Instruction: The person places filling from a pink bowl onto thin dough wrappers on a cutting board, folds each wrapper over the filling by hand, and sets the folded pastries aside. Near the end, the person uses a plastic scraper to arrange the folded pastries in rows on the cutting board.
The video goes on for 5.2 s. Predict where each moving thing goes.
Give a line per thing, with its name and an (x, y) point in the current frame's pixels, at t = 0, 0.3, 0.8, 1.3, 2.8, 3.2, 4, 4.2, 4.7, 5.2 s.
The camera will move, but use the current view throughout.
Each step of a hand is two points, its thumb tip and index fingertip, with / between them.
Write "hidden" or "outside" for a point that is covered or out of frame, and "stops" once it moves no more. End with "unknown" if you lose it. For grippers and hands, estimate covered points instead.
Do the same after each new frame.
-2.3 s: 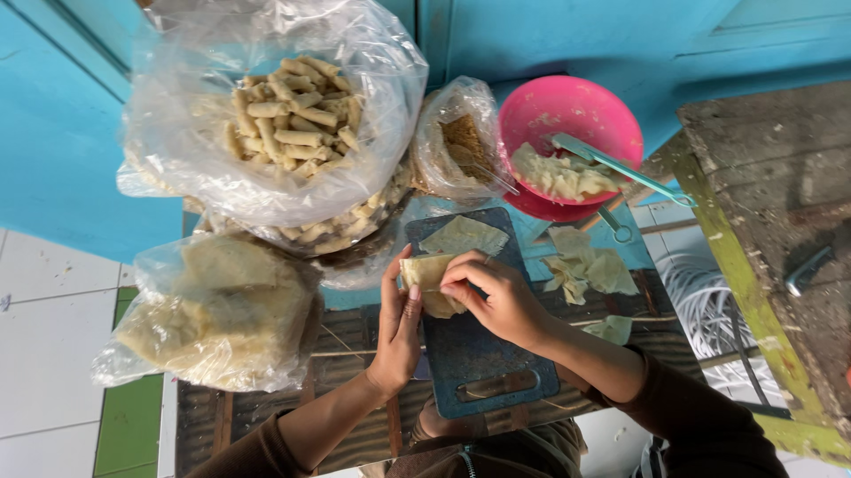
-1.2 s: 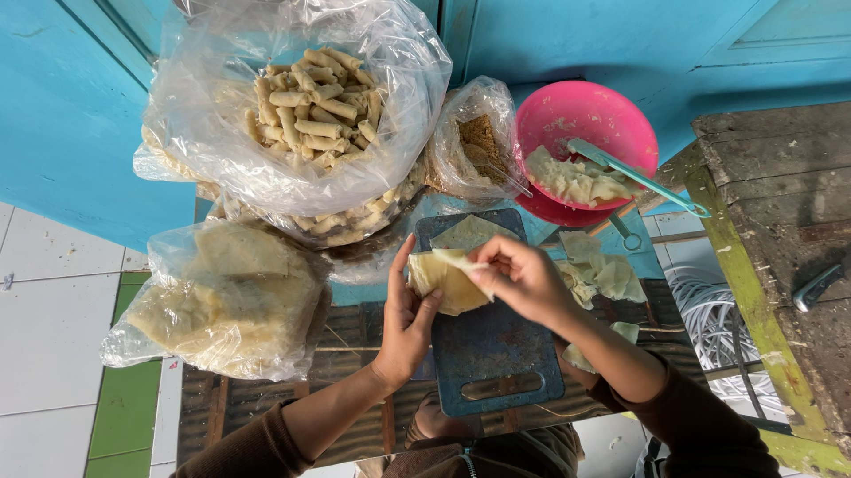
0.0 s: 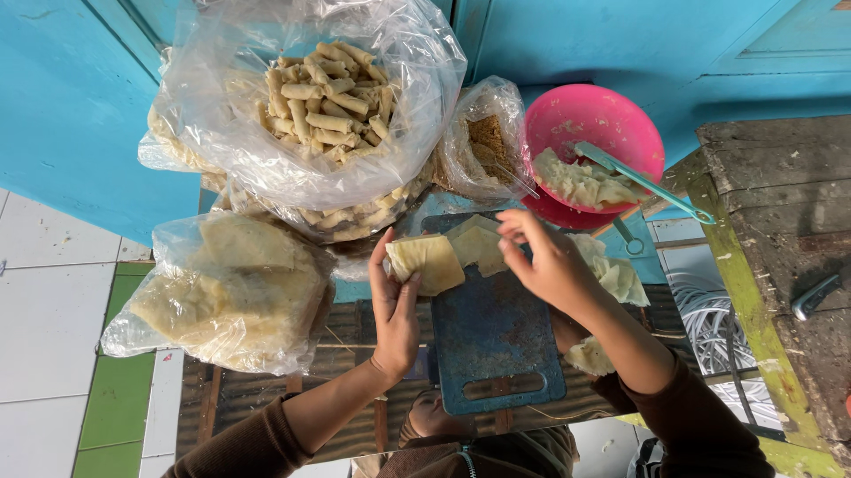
stack of thin dough wrappers: (425, 264) (432, 267) (440, 270) (447, 281) (422, 267) (443, 285) (446, 282) stops
thin dough wrapper: hidden hidden hidden (453, 271) (483, 255) (485, 256) (485, 256) (485, 256) (485, 256) hidden
thin dough wrapper: hidden hidden hidden hidden hidden hidden hidden hidden (455, 279) (492, 258)
left hand: (416, 277)/(391, 231) (421, 276)/(399, 230) (425, 277)/(405, 233) (435, 289)/(421, 239) (391, 269)/(387, 234) (428, 298)/(418, 250) (453, 308)/(425, 251) (449, 308)/(425, 249) (443, 305)/(427, 250) (424, 292)/(409, 239)
right hand: (497, 249)/(501, 218) (498, 245)/(513, 237) (492, 246)/(503, 236) (465, 292)/(467, 282) (470, 275)/(463, 232) (454, 311)/(461, 292) (463, 299)/(461, 290) (462, 299)/(461, 290) (467, 302)/(470, 293) (521, 238)/(508, 240)

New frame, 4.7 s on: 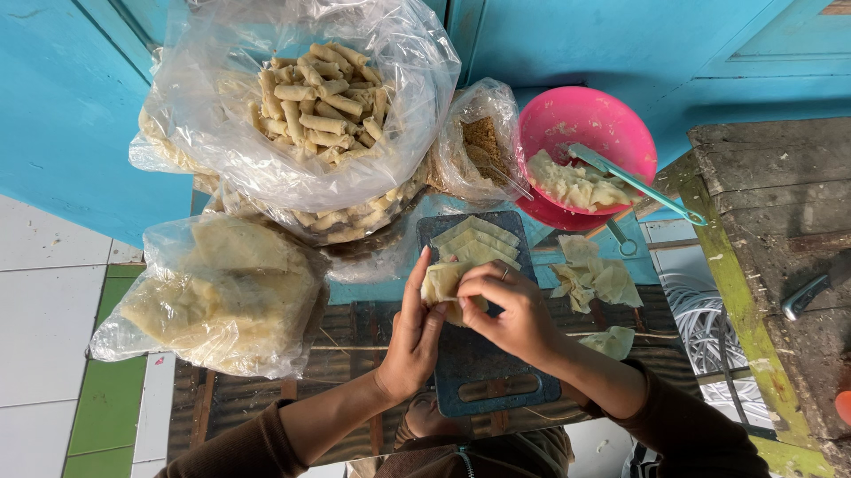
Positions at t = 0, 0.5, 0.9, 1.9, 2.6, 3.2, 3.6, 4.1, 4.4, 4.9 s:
stack of thin dough wrappers: (443, 287) (446, 284) (436, 278) (414, 265) (419, 267) (449, 284) (444, 290) (438, 283) (430, 278) (423, 276)
thin dough wrapper: (449, 280) (487, 260) (503, 235) (475, 279) (480, 278) (485, 265) hidden hidden hidden hidden
thin dough wrapper: hidden hidden hidden hidden hidden hidden (482, 274) (492, 259) (506, 251) (534, 245)
left hand: (438, 307)/(421, 251) (418, 294)/(404, 240) (409, 289)/(394, 235) (390, 277)/(376, 229) (396, 277)/(383, 232) (444, 308)/(424, 250) (431, 299)/(417, 247) (414, 293)/(404, 248) (401, 284)/(394, 243) (396, 280)/(389, 239)
right hand: (462, 304)/(465, 295) (515, 240)/(502, 241) (524, 217)/(517, 205) (486, 276)/(492, 260) (497, 265)/(504, 258) (452, 316)/(462, 299) (502, 256)/(493, 258) (525, 241)/(523, 238) (544, 227)/(539, 225) (558, 220)/(562, 214)

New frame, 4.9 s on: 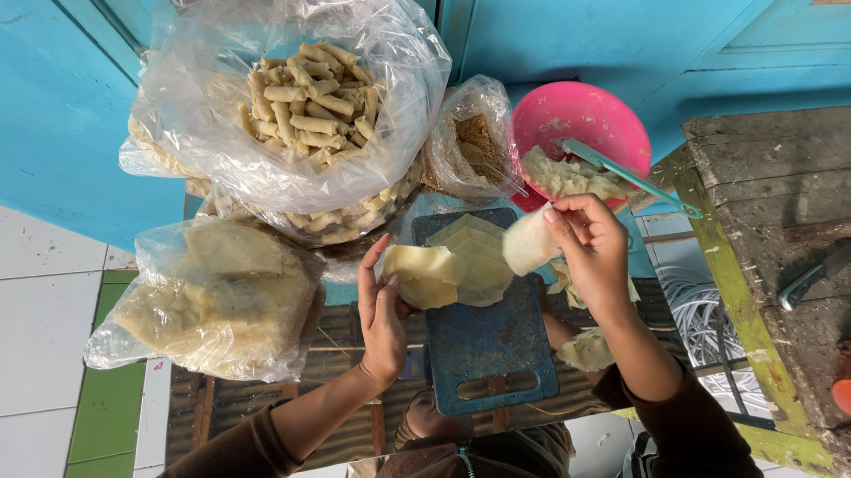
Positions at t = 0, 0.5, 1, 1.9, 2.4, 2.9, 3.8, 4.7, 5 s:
stack of thin dough wrappers: (420, 275) (441, 289) (418, 268) (413, 261) (416, 263) (416, 262) (405, 255) stops
thin dough wrapper: (531, 242) (446, 347) (430, 338) (462, 296) (468, 292) (471, 290) (468, 289) (450, 297) (468, 292)
left hand: (393, 280)/(386, 239) (410, 285)/(408, 247) (391, 273)/(385, 236) (387, 266)/(383, 233) (390, 266)/(385, 232) (392, 266)/(389, 233) (381, 263)/(374, 229) stops
right hand: (554, 215)/(558, 210) (482, 287)/(491, 275) (440, 368)/(429, 355) (476, 292)/(479, 269) (485, 286)/(495, 263) (495, 286)/(499, 254) (496, 277)/(475, 274) (483, 288)/(493, 278) (503, 282)/(511, 272)

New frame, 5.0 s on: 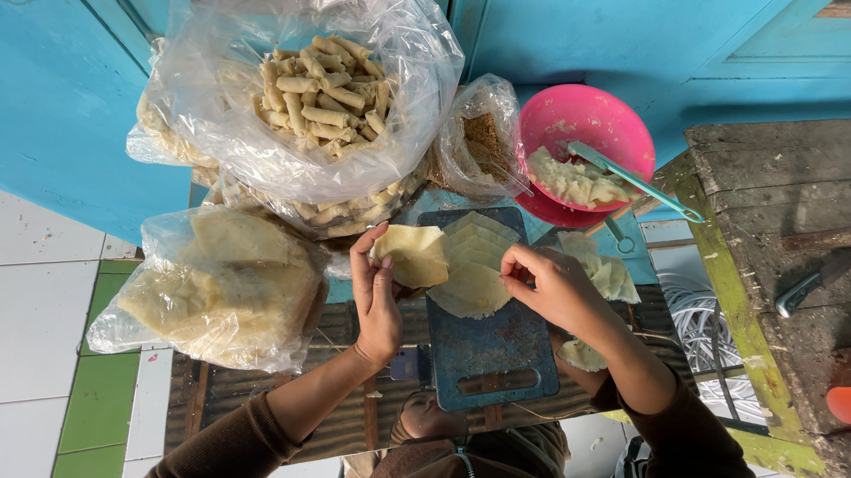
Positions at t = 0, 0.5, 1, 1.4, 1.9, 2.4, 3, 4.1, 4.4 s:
stack of thin dough wrappers: (411, 255) (419, 259) (447, 283) (444, 275) (455, 281) (451, 283) (453, 291) (444, 331) (449, 357)
thin dough wrapper: (471, 289) (488, 293) (488, 293) (488, 293) hidden hidden hidden hidden hidden
thin dough wrapper: hidden hidden (494, 257) (578, 280) (578, 280) (578, 280) (578, 280) hidden hidden
thin dough wrapper: hidden hidden hidden hidden hidden hidden (464, 279) (523, 244) (470, 298)
left hand: (387, 261)/(382, 226) (396, 263)/(393, 230) (439, 283)/(432, 245) (419, 269)/(411, 227) (446, 301)/(435, 246) (452, 305)/(429, 244) (442, 300)/(428, 245) (427, 290)/(453, 271) (450, 307)/(468, 302)
right hand: (504, 283)/(512, 272) (504, 284)/(516, 268) (517, 263)/(518, 255) (597, 237)/(602, 211) (455, 314)/(466, 300) (467, 306)/(466, 291) (467, 311)/(468, 301) (528, 236)/(535, 229) (496, 281)/(489, 250)

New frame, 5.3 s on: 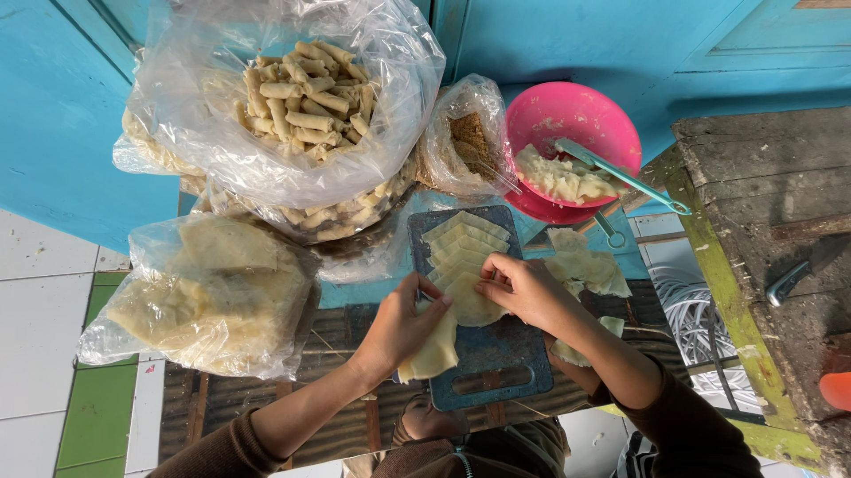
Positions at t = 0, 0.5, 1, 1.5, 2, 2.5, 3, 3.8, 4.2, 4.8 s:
stack of thin dough wrappers: (429, 348) (443, 301) (437, 295) (397, 254) (413, 266) (436, 278) (449, 284) (459, 307) (459, 314) (421, 253)
thin dough wrapper: hidden (449, 282) (457, 282) (484, 323) (468, 315) (463, 323) (463, 323) hidden hidden hidden
thin dough wrapper: hidden hidden hidden hidden hidden hidden hidden (481, 263) (455, 289) (467, 340)
left hand: (450, 297)/(437, 296) (425, 290)/(421, 256) (422, 288)/(421, 253) (371, 248)/(366, 222) (390, 256)/(387, 233) (398, 272)/(408, 238) (429, 301)/(426, 250) (438, 307)/(459, 293) (447, 318)/(461, 302) (409, 257)/(431, 241)
right hand: (475, 287)/(488, 283) (476, 300)/(466, 284) (499, 286)/(498, 278) (483, 323)/(484, 314) (481, 303)/(485, 297) (472, 295)/(482, 280) (461, 311)/(461, 297) (500, 287)/(499, 279) (485, 294)/(482, 279) (474, 320)/(468, 305)

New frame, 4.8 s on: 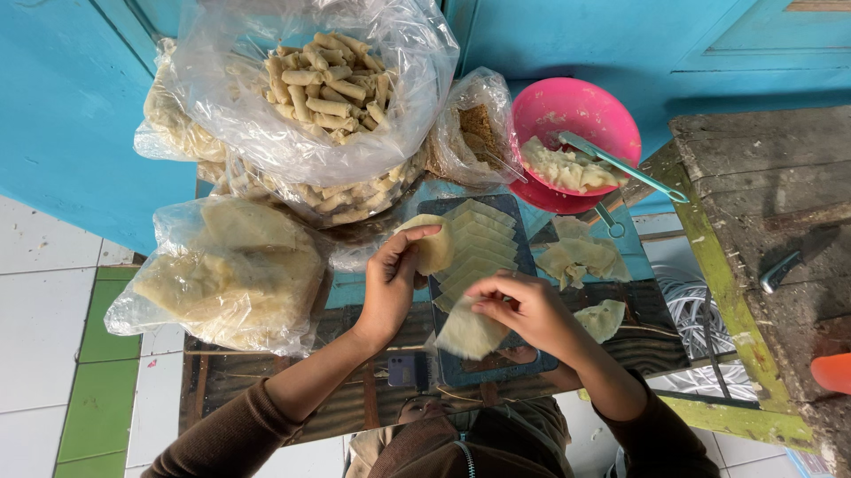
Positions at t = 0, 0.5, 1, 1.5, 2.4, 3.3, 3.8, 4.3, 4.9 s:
stack of thin dough wrappers: (427, 244) (430, 244) (458, 271) (470, 287) (456, 285) (444, 261) (444, 263) (385, 236) (359, 237)
thin dough wrapper: (471, 329) (471, 310) (473, 322) (473, 322) (473, 322) hidden hidden hidden hidden
thin dough wrapper: hidden hidden hidden (523, 254) (487, 288) (468, 326) stops
left hand: (415, 248)/(437, 233) (422, 265)/(405, 205) (447, 292)/(436, 235) (452, 296)/(453, 240) (448, 287)/(463, 265) (437, 271)/(453, 254) (439, 278)/(449, 252) (379, 233)/(384, 222) (415, 259)/(415, 252)
right hand: (478, 310)/(472, 295) (482, 293)/(494, 263) (468, 301)/(472, 287) (553, 247)/(538, 240) (519, 292)/(525, 279) (482, 317)/(497, 292) (496, 291)/(513, 248) (541, 170)/(554, 136) (626, 161)/(635, 150)

